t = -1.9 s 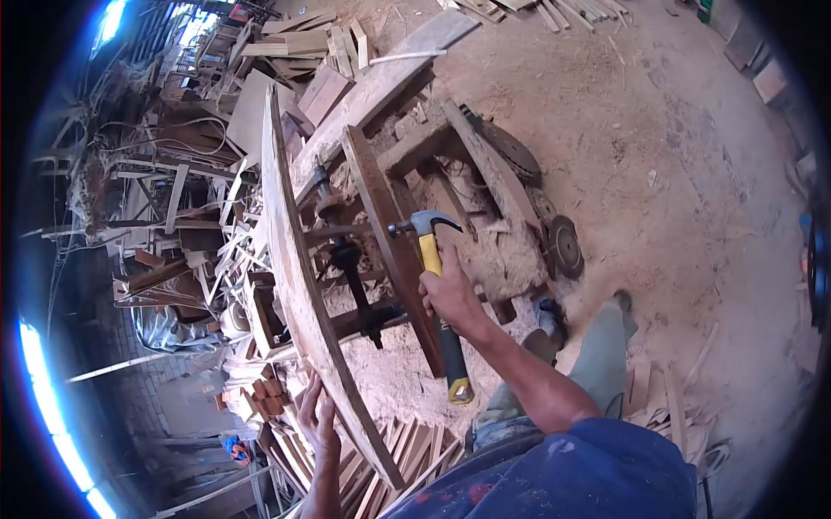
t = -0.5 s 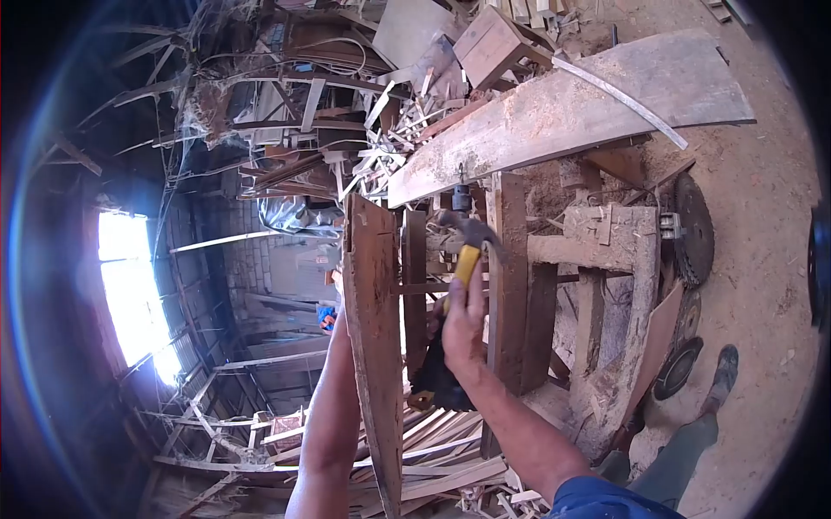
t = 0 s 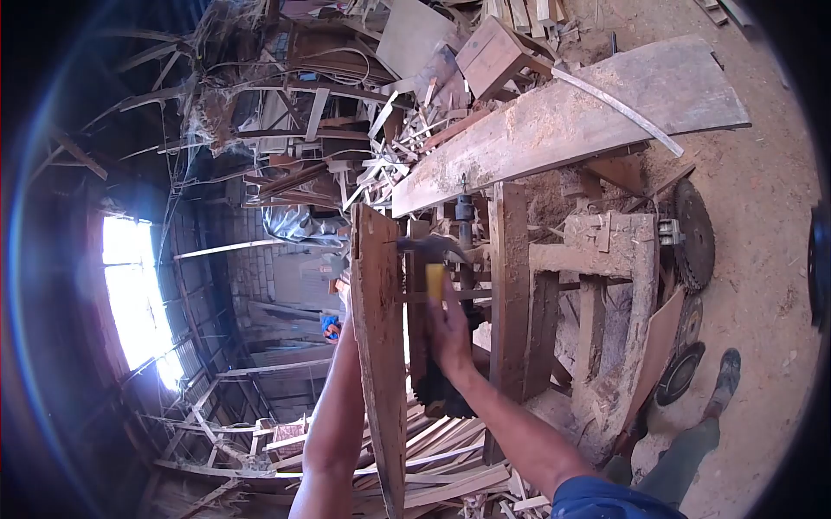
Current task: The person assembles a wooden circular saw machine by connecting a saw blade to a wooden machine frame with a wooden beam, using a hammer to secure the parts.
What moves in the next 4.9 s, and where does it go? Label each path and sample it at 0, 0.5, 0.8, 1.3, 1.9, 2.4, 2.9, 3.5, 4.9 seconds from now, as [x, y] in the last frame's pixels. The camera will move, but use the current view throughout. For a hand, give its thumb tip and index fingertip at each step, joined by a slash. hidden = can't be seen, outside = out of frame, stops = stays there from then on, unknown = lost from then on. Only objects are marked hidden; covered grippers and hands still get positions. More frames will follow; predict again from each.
claw hammer with yellow and black handle: [436, 309] [439, 304] [440, 302] [448, 299] [466, 302] [445, 303] [473, 290] [449, 294] [458, 287]
left hand: [358, 249]/[381, 243] [360, 256]/[381, 249] [362, 255]/[382, 250] [362, 251]/[382, 246] [354, 228]/[377, 221] [359, 226]/[377, 229] [362, 227]/[379, 233] [365, 230]/[381, 235] [366, 242]/[379, 246]
right hand: [437, 300]/[451, 272] [441, 286]/[456, 257] [449, 282]/[471, 254] [442, 292]/[463, 257] [461, 293]/[482, 259] [441, 289]/[452, 260] [470, 275]/[487, 253] [443, 287]/[459, 255] [451, 263]/[446, 254]

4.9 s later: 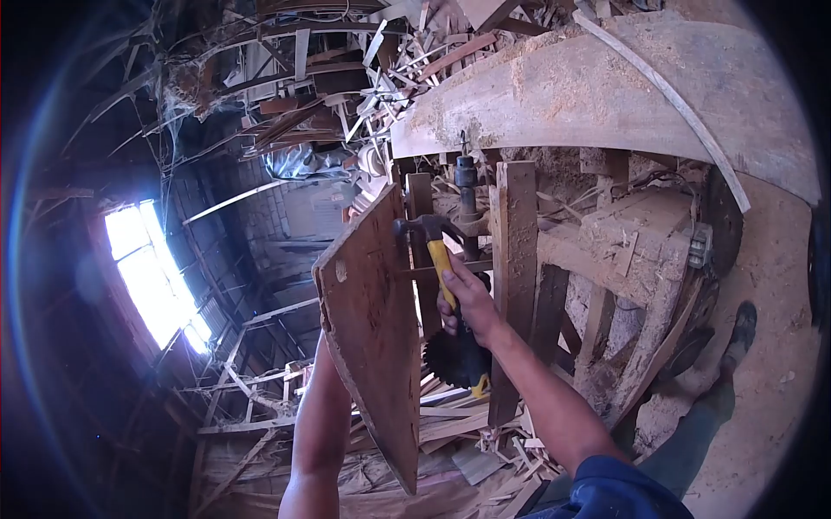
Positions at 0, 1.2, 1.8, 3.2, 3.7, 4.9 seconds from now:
claw hammer with yellow and black handle: [453, 296] [446, 311] [423, 348] [410, 325] [419, 322] [469, 301]
left hand: [344, 264]/[363, 255] [353, 277]/[368, 270] [363, 306]/[376, 289] [367, 358]/[381, 338] [373, 363]/[383, 341] [362, 343]/[374, 326]
right hand: [443, 273]/[440, 251] [441, 303]/[454, 270] [424, 316]/[413, 324] [415, 322]/[425, 294] [416, 316]/[432, 280] [456, 290]/[470, 260]

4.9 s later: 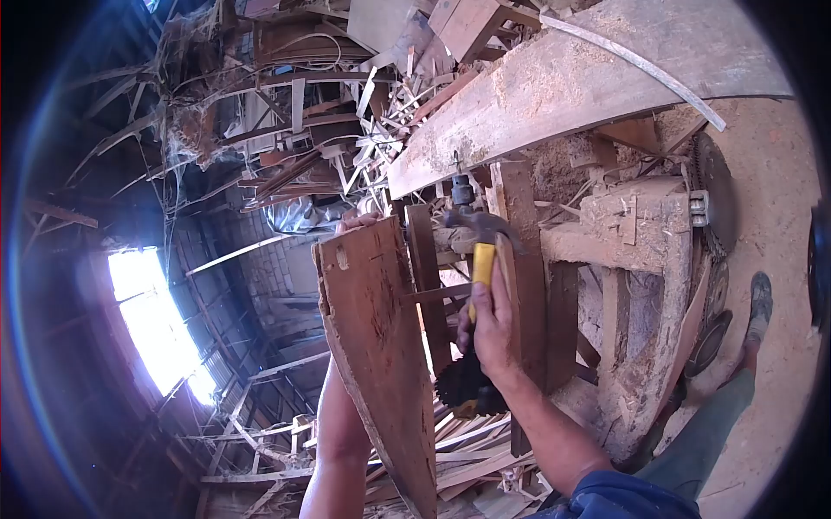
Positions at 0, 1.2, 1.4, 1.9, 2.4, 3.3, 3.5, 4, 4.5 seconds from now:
claw hammer with yellow and black handle: [478, 302] [453, 312] [480, 295] [479, 300] [452, 307] [442, 311] [442, 318] [467, 317] [450, 317]
left hand: [366, 350]/[379, 334] [360, 366]/[372, 353] [358, 363]/[372, 350] [358, 371]/[370, 359] [357, 370]/[368, 355] [353, 373]/[367, 359] [355, 371]/[368, 357] [360, 368]/[372, 355] [362, 369]/[375, 356]
right hand: [463, 290]/[474, 263] [447, 297]/[434, 278] [477, 284]/[481, 252] [473, 289]/[481, 260] [447, 291]/[466, 250] [436, 301]/[452, 260] [434, 310]/[451, 269] [462, 308]/[482, 277] [440, 314]/[455, 272]

